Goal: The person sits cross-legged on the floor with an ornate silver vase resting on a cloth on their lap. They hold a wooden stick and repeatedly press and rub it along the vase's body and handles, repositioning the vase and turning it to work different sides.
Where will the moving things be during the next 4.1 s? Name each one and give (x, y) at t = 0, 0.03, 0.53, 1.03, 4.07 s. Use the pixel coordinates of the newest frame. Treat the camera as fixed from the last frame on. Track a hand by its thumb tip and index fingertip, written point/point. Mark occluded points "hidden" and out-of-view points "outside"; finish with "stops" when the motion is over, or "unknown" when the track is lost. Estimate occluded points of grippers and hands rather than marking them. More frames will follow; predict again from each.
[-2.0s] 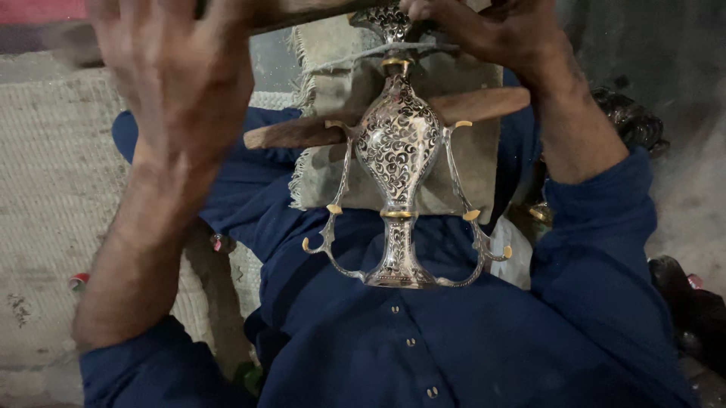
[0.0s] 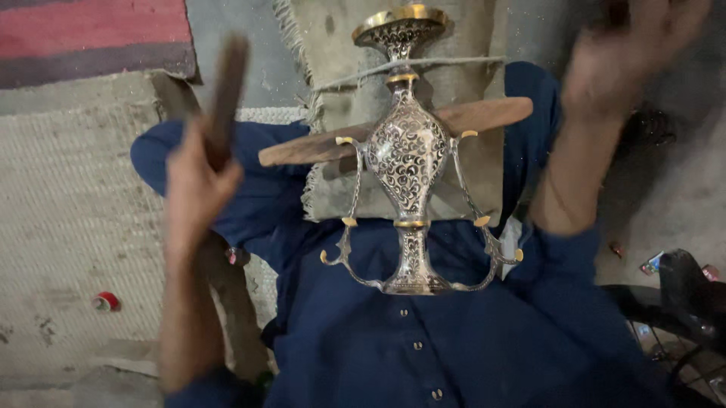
dark flat stick: (225, 102) (235, 119) (285, 279) stops
tapered light-brown wooden stick: (396, 131) (396, 131) (396, 131) (359, 151) hidden
small red object: (616, 14) (614, 28) (473, 258) (437, 307) hidden
left hand: (233, 161)/(215, 122) (239, 173)/(224, 137) (239, 181)/(229, 164) (295, 197)/(286, 159) unknown
right hand: (661, 18)/(663, 6) (661, 18)/(663, 6) (524, 256)/(491, 210) (460, 267)/(429, 221) unknown

